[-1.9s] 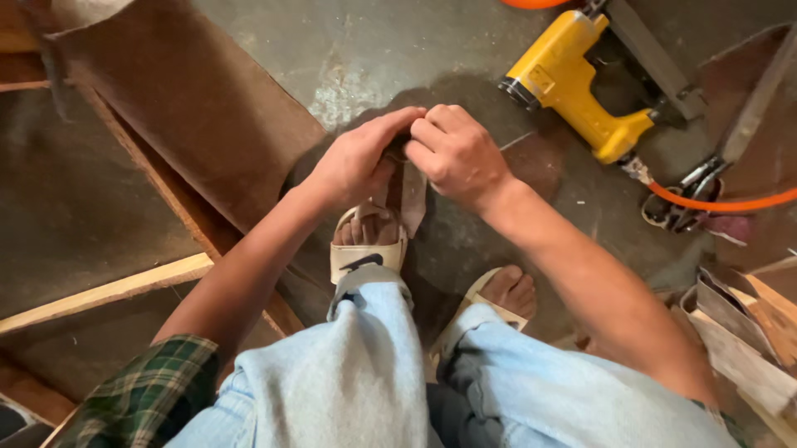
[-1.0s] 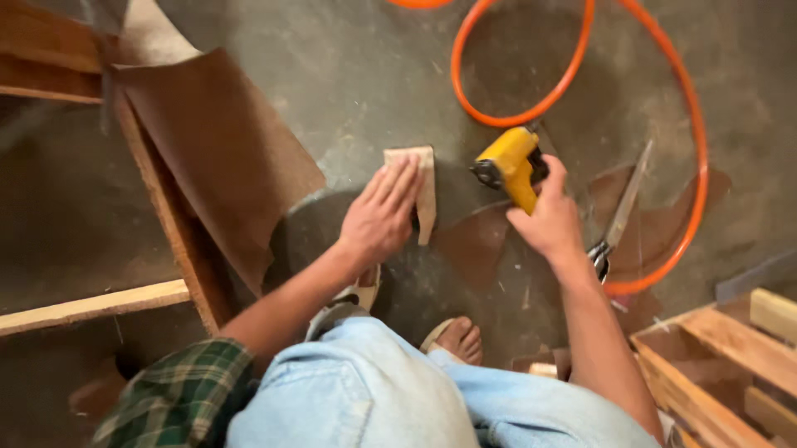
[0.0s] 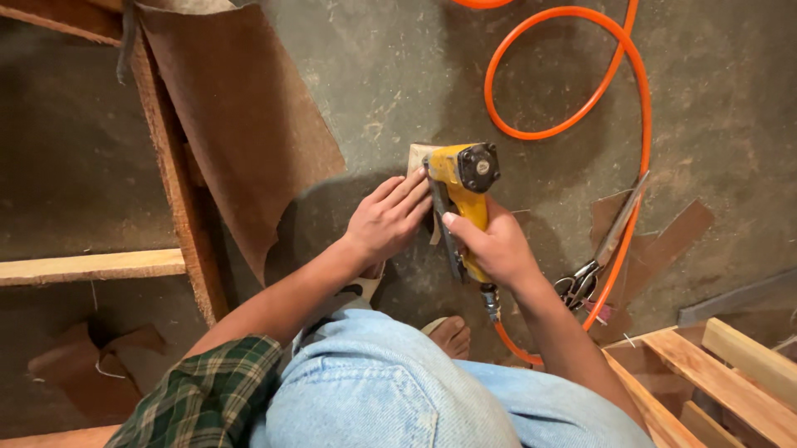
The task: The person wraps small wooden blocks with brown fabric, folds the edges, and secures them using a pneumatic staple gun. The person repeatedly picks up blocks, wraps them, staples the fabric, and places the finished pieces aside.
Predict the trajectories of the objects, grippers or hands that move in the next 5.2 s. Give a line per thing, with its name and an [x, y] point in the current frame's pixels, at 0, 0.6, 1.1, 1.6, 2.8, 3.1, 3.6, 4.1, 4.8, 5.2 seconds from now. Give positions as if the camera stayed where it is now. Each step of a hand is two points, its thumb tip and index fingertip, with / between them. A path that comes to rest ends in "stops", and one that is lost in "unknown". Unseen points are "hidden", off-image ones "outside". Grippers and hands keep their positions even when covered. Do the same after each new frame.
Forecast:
yellow pneumatic staple gun: [463, 197] [538, 218] [538, 218] [538, 218] [538, 218] [538, 218] [538, 218] [530, 210] [486, 202] [470, 201]
fabric-wrapped wooden block: [427, 178] [420, 202] [409, 203] [418, 214] [415, 222] [411, 228] [409, 236] [421, 190] [436, 180] [436, 180]
left hand: [414, 217]/[430, 193] [405, 199]/[432, 179] [387, 214]/[382, 200] [391, 226]/[397, 202] [410, 213]/[422, 204] [416, 210]/[430, 196] [397, 261]/[431, 202] [406, 222]/[428, 186] [422, 222]/[443, 190] [423, 225]/[436, 201]
right hand: [450, 219]/[449, 199] [462, 269]/[469, 254] [429, 228]/[441, 208] [439, 218]/[458, 196] [434, 219]/[436, 197] [432, 214]/[430, 208] [423, 229]/[420, 216] [516, 246]/[539, 230] [471, 225]/[470, 219] [462, 229]/[461, 209]

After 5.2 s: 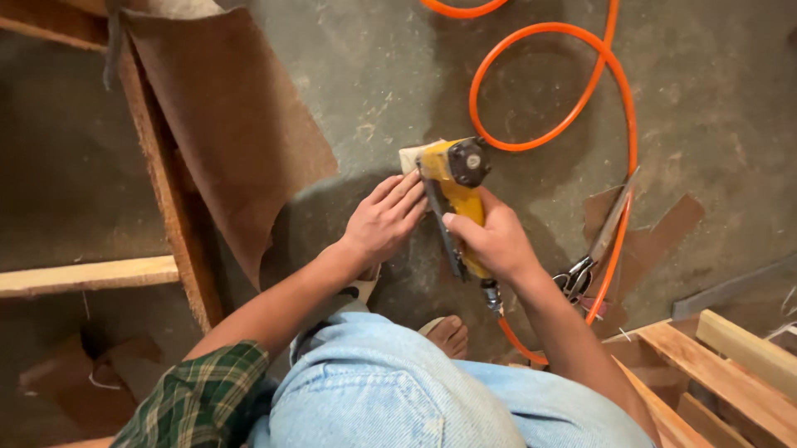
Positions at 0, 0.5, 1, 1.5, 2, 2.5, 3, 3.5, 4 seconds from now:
yellow pneumatic staple gun: [458, 190] [506, 188] [530, 214] [530, 214] [530, 214] [530, 214] [530, 214] [512, 184] [595, 177]
fabric-wrapped wooden block: [423, 172] [428, 179] [601, 397] outside hidden hidden hidden hidden hidden
small wooden block: hidden hidden hidden [548, 416] [548, 416] [545, 422] [474, 210] [432, 167] [451, 174]
brown rectangular fabric piece: hidden hidden hidden [515, 414] [515, 414] [520, 406] [438, 176] [424, 160] [441, 161]
left hand: [412, 219]/[425, 194] [411, 244]/[412, 174] [443, 309]/[474, 268] [401, 293]/[420, 273] [389, 271]/[406, 256] [408, 267]/[423, 249] [380, 140]/[414, 144] [408, 187]/[439, 149] [405, 202]/[432, 135]
right hand: [451, 220]/[450, 200] [485, 224]/[523, 189] [608, 415]/[636, 398] outside [509, 429]/[566, 393] [522, 427]/[563, 402] [456, 240]/[485, 182] [505, 218]/[526, 210] [458, 210]/[483, 154]

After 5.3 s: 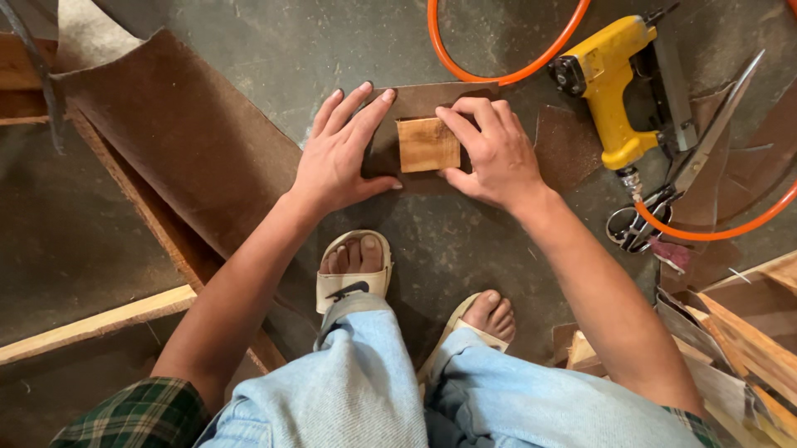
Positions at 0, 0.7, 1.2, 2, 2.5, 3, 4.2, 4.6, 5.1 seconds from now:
yellow pneumatic staple gun: [613, 91] [613, 91] [613, 91] [487, 142] [478, 146] [544, 148] [488, 148] [462, 150] [490, 147]
small wooden block: [428, 144] [430, 145] [430, 151] [439, 134] [439, 135] [427, 139] [408, 114] [407, 116] [403, 120]
brown rectangular fabric piece: [423, 132] [429, 135] [432, 139] [440, 122] [440, 123] [432, 124] [411, 118] stops
left hand: [399, 186]/[396, 86] [418, 171]/[438, 126] [410, 172]/[428, 136] [422, 174]/[430, 139] [409, 178]/[413, 157] [402, 159]/[414, 122] [401, 131]/[393, 118] [401, 127]/[395, 115] [400, 135]/[390, 125]
right hand: [435, 170]/[429, 97] [410, 85]/[409, 69] [401, 120]/[400, 101] [480, 184]/[497, 165] [476, 191]/[495, 165] [461, 189]/[461, 168] [483, 185]/[499, 166] [464, 189]/[473, 163] [483, 197]/[511, 135]

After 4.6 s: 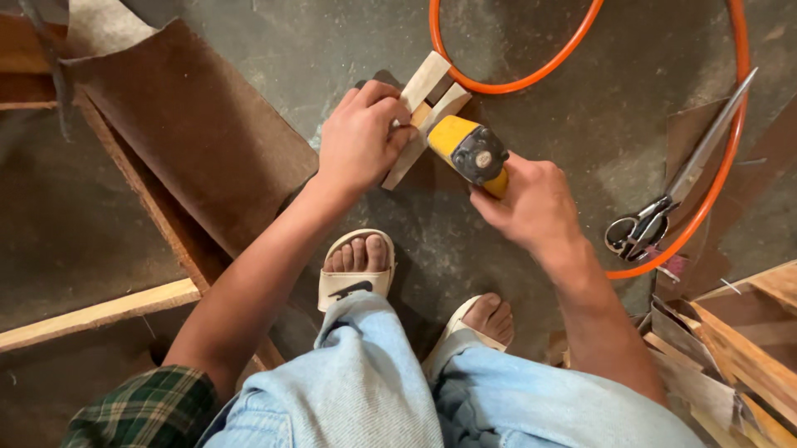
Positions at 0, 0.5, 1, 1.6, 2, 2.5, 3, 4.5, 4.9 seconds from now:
yellow pneumatic staple gun: [471, 154] [498, 152] [537, 146] [537, 146] [537, 146] [537, 146] [537, 146] [474, 174] [478, 165]
small wooden block: [418, 118] [414, 122] [404, 175] [390, 209] [389, 208] [392, 214] [391, 216] [412, 167] [410, 165]
brown rectangular fabric piece: [417, 122] [418, 125] [412, 163] [393, 192] [389, 192] [393, 201] [394, 211] [410, 161] [408, 159]
left hand: [412, 130]/[406, 117] [410, 137]/[401, 127] [393, 162]/[392, 145] [364, 202]/[369, 182] [362, 193]/[360, 180] [379, 195]/[386, 181] [384, 218]/[401, 167] [410, 202]/[423, 165] [410, 200]/[422, 164]
right hand: [472, 193]/[481, 168] [490, 202]/[522, 143] [428, 181]/[437, 162] [417, 209]/[418, 186] [413, 208]/[413, 182] [415, 200]/[411, 186] [412, 197]/[411, 191] [453, 202]/[455, 201] [459, 192]/[459, 192]

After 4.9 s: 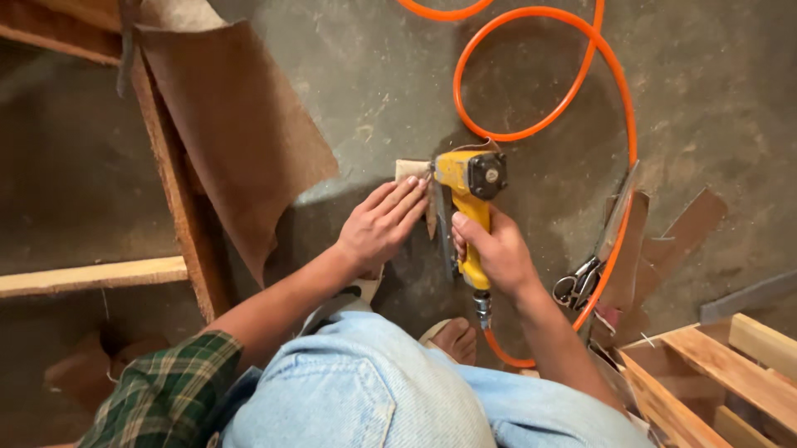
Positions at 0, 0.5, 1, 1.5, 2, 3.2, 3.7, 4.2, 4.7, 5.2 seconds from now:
yellow pneumatic staple gun: [468, 202] [449, 204] [513, 185] [524, 195] [524, 195] [524, 195] [524, 195] [524, 195] [522, 181] [470, 195]
small wooden block: [416, 189] [411, 192] [423, 200] [385, 210] [405, 221] [391, 227] [390, 226] [388, 233] [410, 186] [417, 185]
brown rectangular fabric piece: [416, 184] [409, 188] [422, 204] [386, 206] [407, 216] [392, 220] [390, 226] [388, 233] [410, 186] [417, 182]
left hand: [406, 221]/[424, 192] [411, 265]/[421, 248] [422, 203]/[446, 186] [370, 207]/[358, 194] [391, 227]/[392, 195] [389, 211]/[394, 199] [392, 209]/[414, 184] [389, 258]/[408, 205] [407, 213]/[420, 179] [408, 212]/[424, 179]
right hand: [456, 219]/[454, 220] [437, 220]/[434, 220] [488, 236]/[538, 199] [389, 243]/[395, 223] [421, 226]/[448, 195] [412, 225]/[411, 212] [408, 216]/[405, 204] [399, 239]/[404, 225] [517, 221]/[546, 195] [457, 223]/[461, 225]

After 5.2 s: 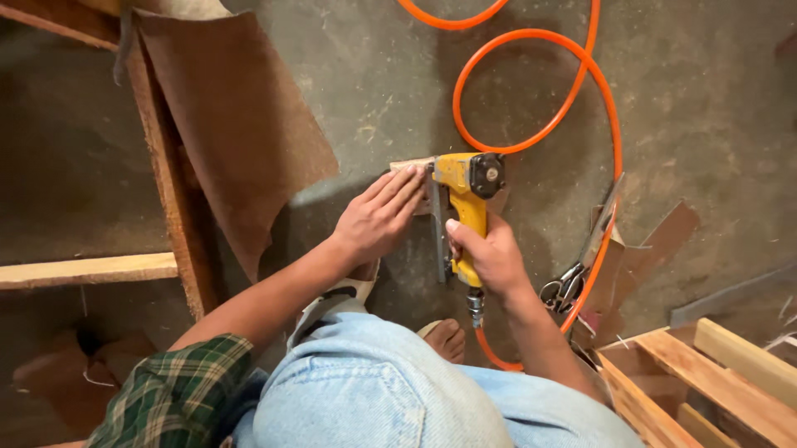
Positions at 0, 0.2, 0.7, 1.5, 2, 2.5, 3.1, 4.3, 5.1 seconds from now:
yellow pneumatic staple gun: [466, 199] [467, 202] [458, 192] [480, 200] [526, 243] stops
small wooden block: [413, 187] [414, 187] [414, 186] [416, 188] [643, 423] outside hidden hidden hidden
brown rectangular fabric piece: [413, 184] [414, 185] [414, 183] [416, 188] [643, 423] outside hidden hidden hidden
small wooden block: [535, 430] [535, 430] [535, 430] [535, 430] [535, 430] [535, 430] [524, 429] [433, 200] [505, 300]
brown rectangular fabric piece: hidden hidden hidden hidden outside outside [517, 426] [389, 188] [399, 206]
left hand: [403, 213]/[420, 181] [404, 214]/[421, 185] [405, 213]/[417, 191] [397, 230]/[402, 178] [396, 294]/[407, 245] [370, 290]/[386, 263] [378, 302]/[392, 283] [353, 177]/[363, 168] [462, 216]/[476, 201]
right hand: [453, 226]/[455, 228] [450, 227]/[453, 227] [450, 217]/[449, 203] [457, 238]/[500, 197] outside outside [485, 435]/[541, 401] [417, 225]/[451, 152] [488, 306]/[510, 273]

